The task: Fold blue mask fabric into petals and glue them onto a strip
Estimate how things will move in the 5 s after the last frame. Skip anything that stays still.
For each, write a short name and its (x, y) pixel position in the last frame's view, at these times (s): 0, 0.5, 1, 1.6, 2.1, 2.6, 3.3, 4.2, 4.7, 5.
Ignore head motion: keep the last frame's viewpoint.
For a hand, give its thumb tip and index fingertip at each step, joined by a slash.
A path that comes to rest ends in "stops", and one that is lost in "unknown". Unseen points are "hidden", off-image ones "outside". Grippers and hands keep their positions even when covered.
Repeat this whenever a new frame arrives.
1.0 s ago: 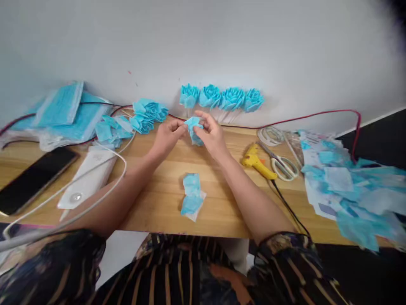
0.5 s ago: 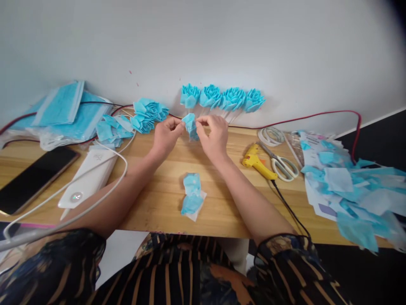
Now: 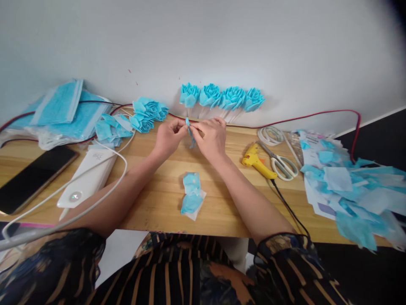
right hand: (190, 125)/(188, 129) (194, 125)/(190, 132) (200, 118)/(199, 112) (194, 127)/(193, 125) (191, 128)/(196, 132) (189, 130)/(190, 133) (188, 129)/(189, 133) (190, 126)/(191, 134) (191, 124)/(193, 133) (190, 120)/(194, 131)

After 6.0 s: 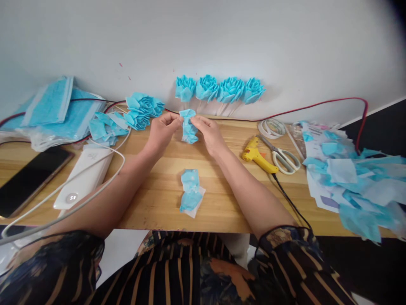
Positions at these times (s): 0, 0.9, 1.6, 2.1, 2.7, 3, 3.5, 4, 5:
blue fabric petal strip: (188, 126) (191, 127) (189, 130) (189, 131) (192, 127) (192, 127) (190, 128) (189, 127) (186, 134)
thin wooden stick: (180, 117) (179, 117) (177, 113) (176, 113) (179, 114) (180, 118) (182, 120) (191, 118) hidden
left hand: (184, 118)/(180, 126) (180, 112)/(179, 122) (183, 122)/(182, 125) (181, 123)/(183, 126) (177, 112)/(179, 116) (184, 119)/(182, 125) (184, 122)/(182, 126) (183, 121)/(180, 126) (182, 124)/(183, 128)
right hand: (189, 117)/(190, 126) (188, 121)/(192, 126) (186, 124)/(187, 128) (186, 123)/(187, 128) (190, 120)/(194, 126) (189, 119)/(193, 126) (190, 118)/(194, 128) (198, 114)/(195, 116) (187, 120)/(187, 127)

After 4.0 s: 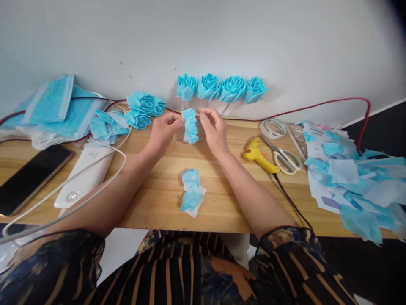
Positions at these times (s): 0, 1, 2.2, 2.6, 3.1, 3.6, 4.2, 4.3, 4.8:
thin wooden stick: (193, 117) hidden (196, 113) (191, 113) (185, 113) (179, 113) hidden hidden hidden
right hand: (200, 113)/(196, 116) (189, 119)/(188, 126) (203, 113)/(199, 107) (193, 122)/(188, 118) (195, 119)/(193, 123) (191, 120)/(197, 126) (189, 124)/(191, 129) stops

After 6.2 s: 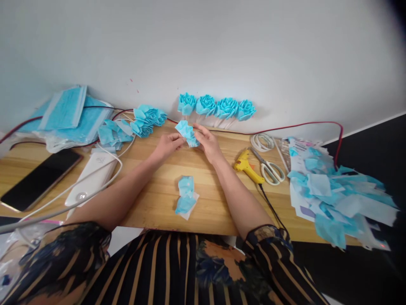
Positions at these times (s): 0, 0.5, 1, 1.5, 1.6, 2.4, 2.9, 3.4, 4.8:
blue fabric petal strip: (187, 134) (192, 139) (192, 142) (195, 150) (194, 149) (194, 144) (192, 146) (194, 145) (192, 142)
right hand: (193, 132)/(191, 124) (198, 128)/(193, 123) (192, 134)/(190, 126) (188, 137)/(186, 128) (192, 131)/(188, 127) (194, 132)/(193, 125) (191, 133)/(189, 127) (196, 129)/(192, 125) (204, 125)/(192, 123)

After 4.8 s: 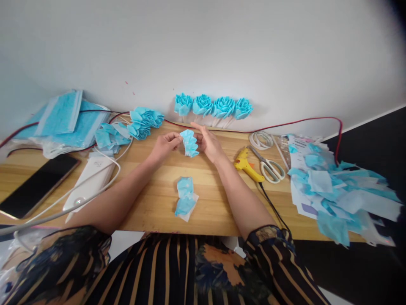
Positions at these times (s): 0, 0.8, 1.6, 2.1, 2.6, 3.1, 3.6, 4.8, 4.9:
blue fabric petal strip: (190, 143) (189, 145) (188, 139) (185, 135) (186, 136) (180, 130) (184, 142) (187, 148) hidden
left hand: (184, 138)/(179, 145) (187, 139)/(180, 146) (187, 140)/(179, 146) (183, 137)/(176, 144) (187, 140)/(180, 147) (179, 135)/(174, 143) (173, 127)/(175, 142) (192, 143)/(183, 146) (190, 144)/(183, 146)
right hand: (201, 125)/(189, 124) (187, 136)/(185, 126) (195, 129)/(190, 126) (194, 129)/(189, 126) (191, 133)/(189, 126) (194, 130)/(189, 125) (192, 138)/(191, 131) (184, 141)/(181, 136) (184, 141)/(180, 135)

